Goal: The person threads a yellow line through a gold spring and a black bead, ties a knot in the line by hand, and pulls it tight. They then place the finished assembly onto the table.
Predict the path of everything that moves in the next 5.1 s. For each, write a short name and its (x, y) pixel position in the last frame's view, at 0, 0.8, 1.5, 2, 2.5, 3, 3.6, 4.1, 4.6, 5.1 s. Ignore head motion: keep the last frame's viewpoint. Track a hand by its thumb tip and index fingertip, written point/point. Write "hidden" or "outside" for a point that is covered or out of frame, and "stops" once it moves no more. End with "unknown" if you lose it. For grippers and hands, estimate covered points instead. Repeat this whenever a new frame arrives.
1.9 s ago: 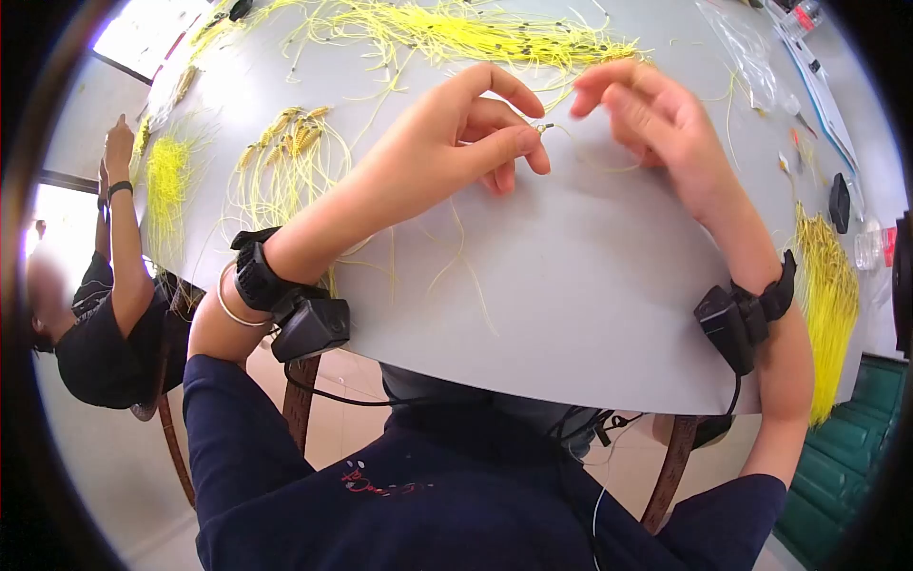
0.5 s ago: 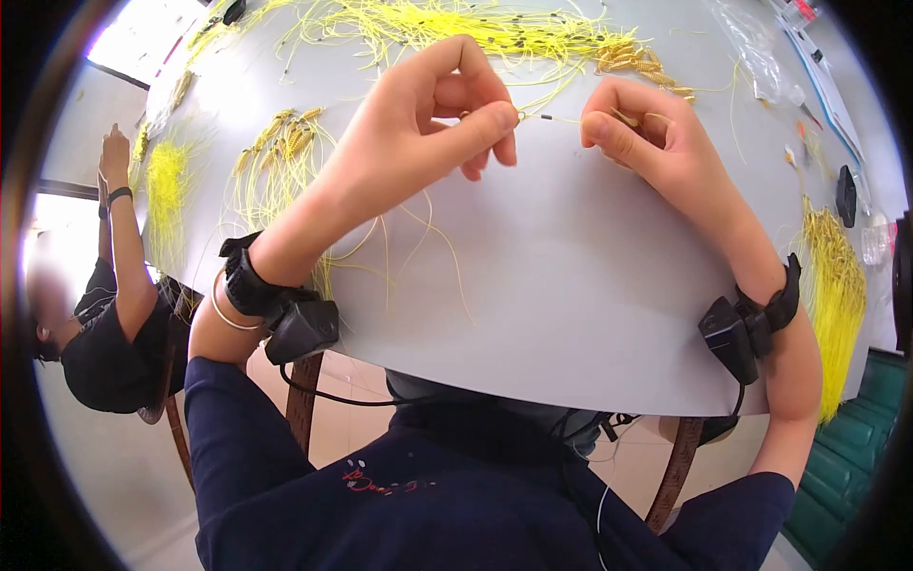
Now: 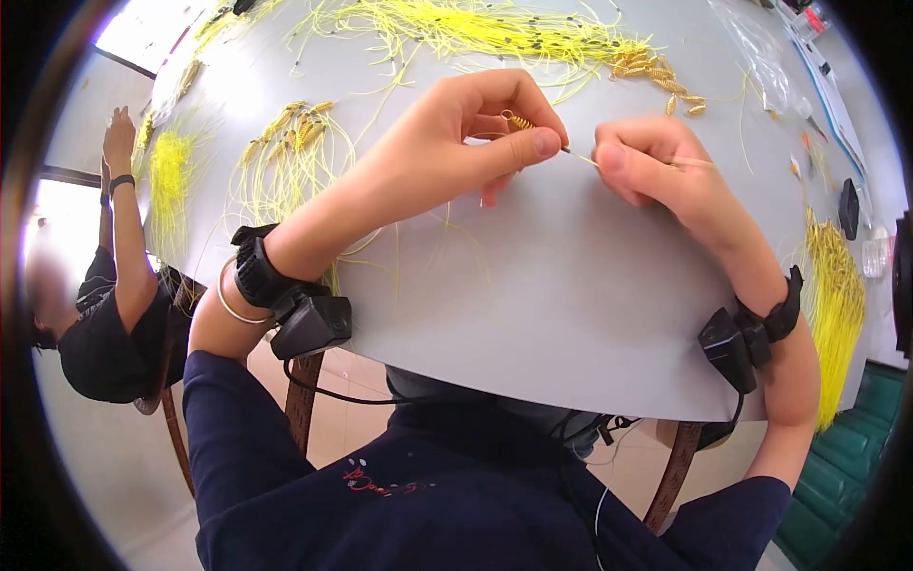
yellow line with gold spring and black bead: (539, 131) (562, 177) (518, 145) (502, 158) (552, 122) (561, 152) (557, 105) (562, 129) (261, 21) (291, 130)
left hand: (555, 143)/(552, 142) (555, 190)/(559, 172) (553, 185)/(519, 167) (533, 158)/(498, 156) (538, 137)/(547, 126) (546, 166)/(547, 148) (548, 118)/(557, 105) (562, 155)/(547, 112) outside (258, 118)/(250, 107)
right hand: (595, 154)/(609, 185) (590, 183)/(603, 178) (579, 185)/(586, 176) (597, 170)/(613, 169) (589, 132)/(579, 103) (586, 149)/(585, 140) (588, 134)/(586, 127) (610, 134)/(583, 25) (523, 308)/(529, 325) (495, 297)/(515, 329)

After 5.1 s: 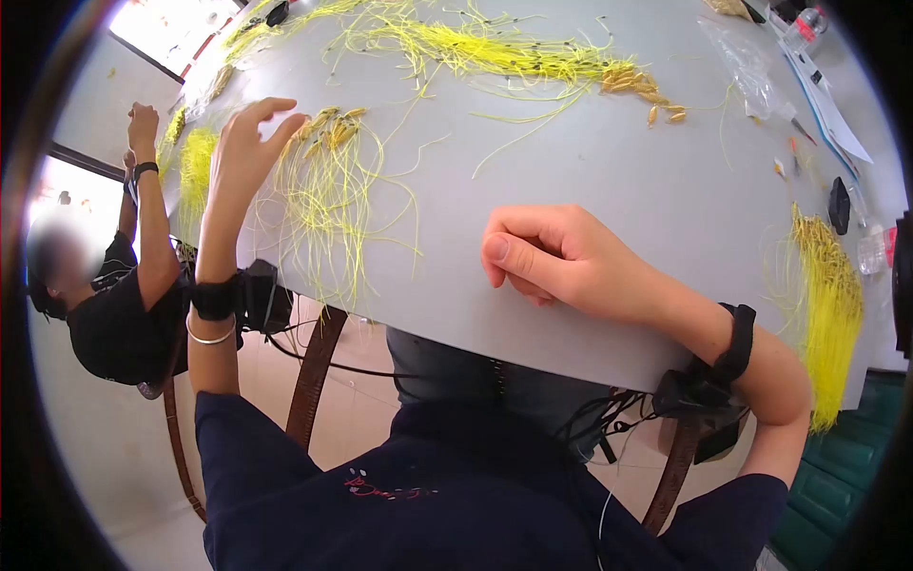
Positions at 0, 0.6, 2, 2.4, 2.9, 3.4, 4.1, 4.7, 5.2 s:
yellow line with black bead: (521, 121) (526, 117) (533, 143) (590, 121) (592, 125) (600, 130) (562, 109) (560, 123) (550, 128)
gold spring: hidden hidden hidden hidden (637, 62) (625, 57) (533, 85) (538, 99) (551, 139)
left hand: (298, 118)/(291, 108) (477, 111)/(471, 103) (555, 74)/(554, 68) (616, 90)/(616, 87) (631, 72)/(632, 70) (643, 74)/(645, 60) (518, 74)/(542, 81) (527, 90)/(541, 94) (543, 144)/(548, 136)
right hand: (490, 248)/(507, 284) (499, 246)/(505, 278) (580, 146)/(564, 153) (581, 141)/(562, 153) (570, 149)/(554, 157) (575, 150)/(558, 160) (578, 129)/(588, 154) (575, 140)/(586, 163) (563, 138)/(565, 156)

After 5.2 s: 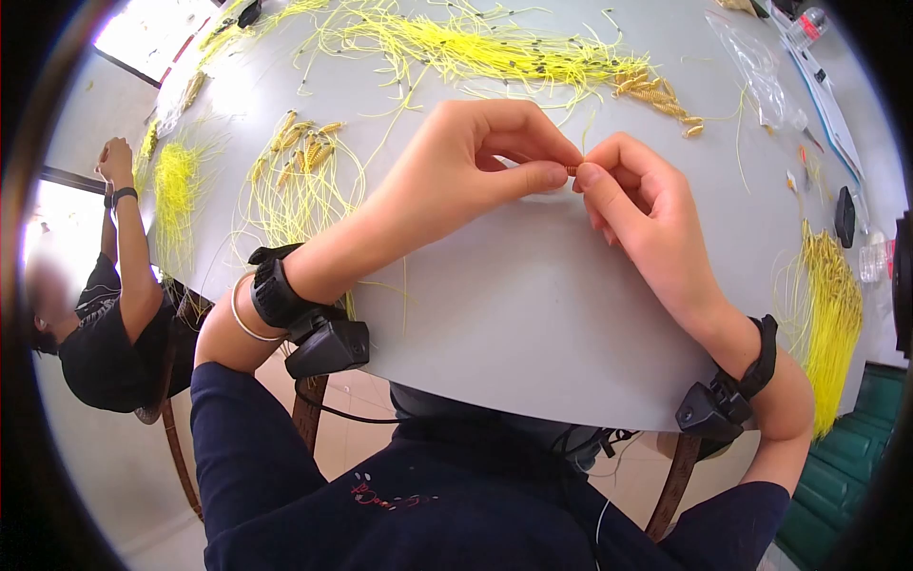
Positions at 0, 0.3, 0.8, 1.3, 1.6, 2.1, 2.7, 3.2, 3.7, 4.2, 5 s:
yellow line with black bead: (579, 168) (552, 197) (564, 205) (556, 215) (557, 216) (580, 138) (604, 166) (589, 170) (575, 196) (555, 211) (563, 145)
gold spring: (571, 170) (558, 178) (576, 175) (559, 182) (559, 182) (583, 143) (573, 215) (535, 223) (522, 209) stops
left hand: (562, 177)/(566, 164) (565, 172)/(558, 165) (567, 180)/(558, 176) (538, 142)/(533, 145) (539, 141)/(530, 147) (559, 120)/(550, 51) (579, 198)/(592, 104) (583, 196)/(591, 112) (573, 189)/(589, 112) (581, 176)/(583, 84) (573, 154)/(569, 76)
right hand: (586, 170)/(586, 190) (567, 192)/(577, 207) (578, 178)/(580, 196) (573, 182)/(579, 202) (575, 182)/(581, 202) (575, 181)/(578, 192) (621, 149)/(618, 163) (608, 162)/(609, 165) (581, 176)/(561, 176) (616, 169)/(591, 177) (645, 134)/(611, 146)

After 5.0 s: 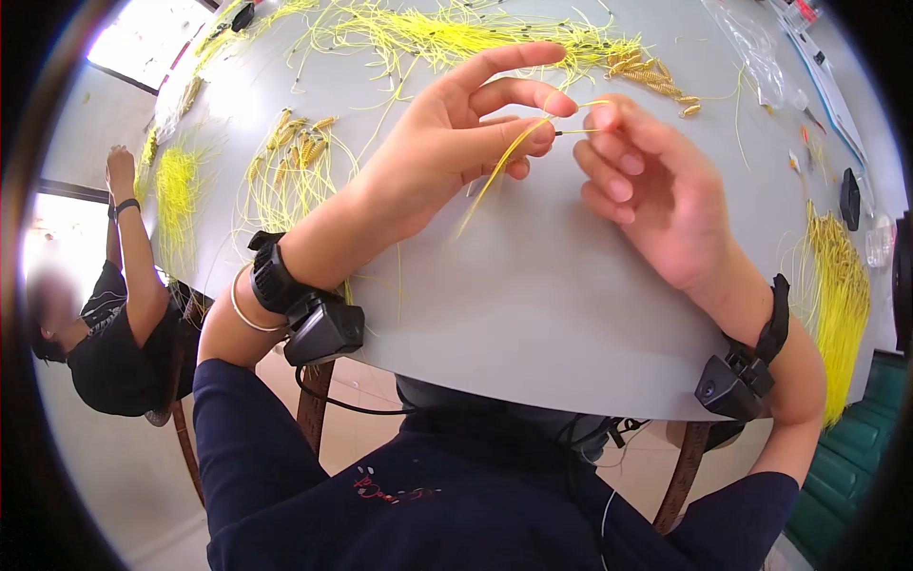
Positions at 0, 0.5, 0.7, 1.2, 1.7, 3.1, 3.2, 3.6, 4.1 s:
yellow line with black bead: (549, 126) (578, 136) (513, 139) (511, 141) (575, 135) (604, 161) (621, 134) (563, 128) (597, 160)
gold spring: (505, 192) (504, 194) (503, 195) (510, 186) (515, 174) (488, 154) (486, 153) (525, 127) (537, 135)
left hand: (558, 133)/(554, 57) (558, 190)/(579, 105) (559, 167)/(564, 112) (556, 156)/(532, 117) (557, 143)/(534, 114) (560, 180)/(518, 206) (534, 156)/(499, 177) (524, 130)/(531, 128) (540, 146)/(545, 139)
right hand: (633, 110)/(598, 123) (678, 82)/(648, 79) (592, 117)/(562, 125) (569, 166)/(557, 162) (624, 120)/(589, 129) (654, 81)/(643, 93) (661, 68)/(653, 76) (596, 112)/(579, 94) (576, 150)/(581, 140)

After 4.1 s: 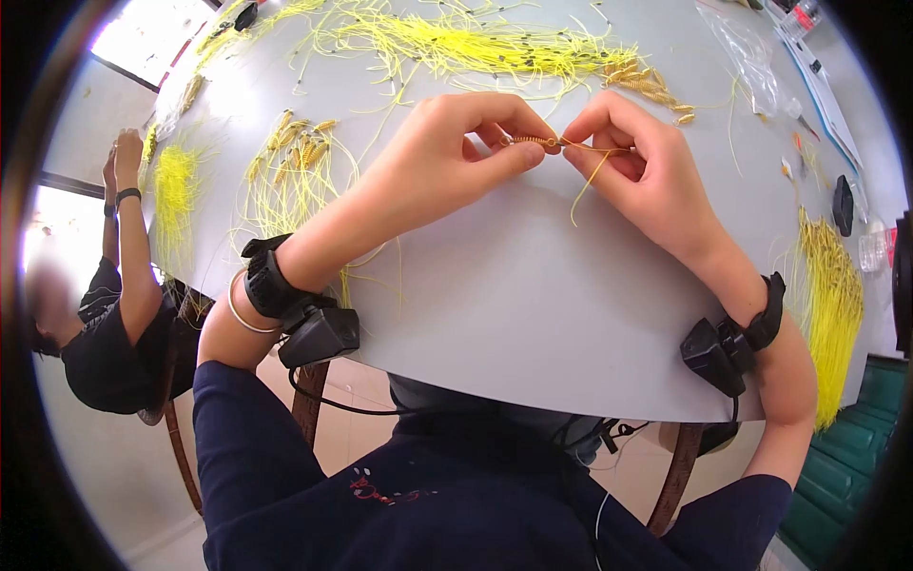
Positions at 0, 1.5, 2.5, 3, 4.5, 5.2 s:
yellow line with black bead: (591, 166) (578, 215) (513, 155) (432, 96) (604, 204) (596, 203)
gold spring: (534, 141) (519, 341) (531, 96) (474, 28) (558, 139) (541, 119)
left hand: (536, 152)/(541, 145) (497, 352)/(542, 318) (543, 111)/(557, 116) (484, 44)/(500, 26) (555, 167)/(574, 144) (548, 141)/(544, 103)
right hand: (570, 156)/(576, 146) (557, 216)/(553, 208) (576, 134)/(575, 84) (590, 123)/(581, 89) (598, 108)/(577, 69) (570, 129)/(563, 113)

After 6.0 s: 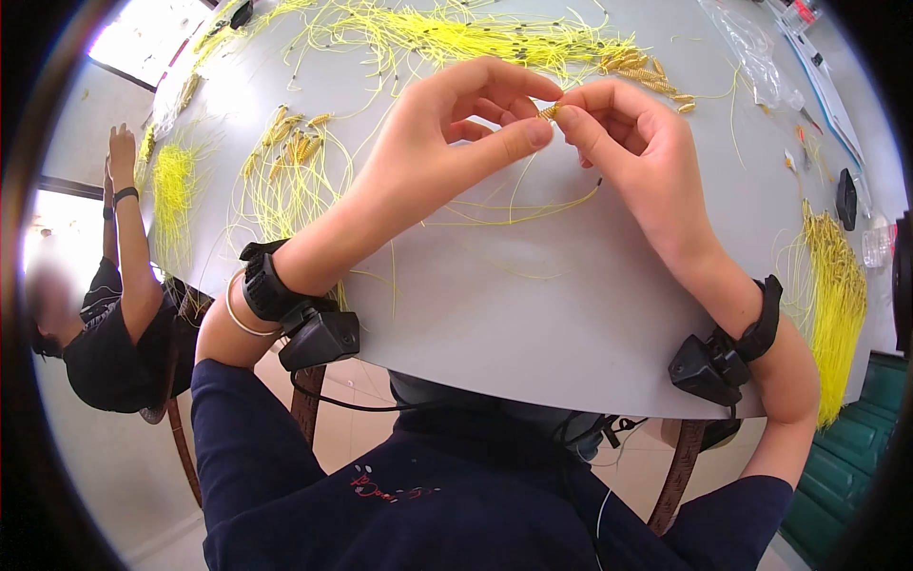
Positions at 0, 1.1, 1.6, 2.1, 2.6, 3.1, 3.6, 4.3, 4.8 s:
yellow line with black bead: (564, 206) (557, 201) (563, 208) (574, 225) (595, 261) stops
gold spring: (551, 111) (544, 109) (544, 131) (543, 153) (559, 149) (553, 156) (558, 146) (551, 158) (546, 156)
left hand: (547, 137)/(551, 96) (533, 133)/(539, 96) (539, 133)/(538, 118) (525, 112)/(517, 115) (525, 93)/(521, 98) (538, 131)/(529, 127) (536, 144)/(532, 138) (537, 130)/(530, 104) (539, 142)/(530, 102)
right hand: (562, 118)/(558, 115) (568, 125)/(551, 76) (557, 135)/(552, 124) (553, 137)/(544, 127) (559, 123)/(550, 136) (550, 138)/(553, 148) (557, 120)/(561, 135) (551, 138)/(559, 145) (552, 136)/(560, 143)

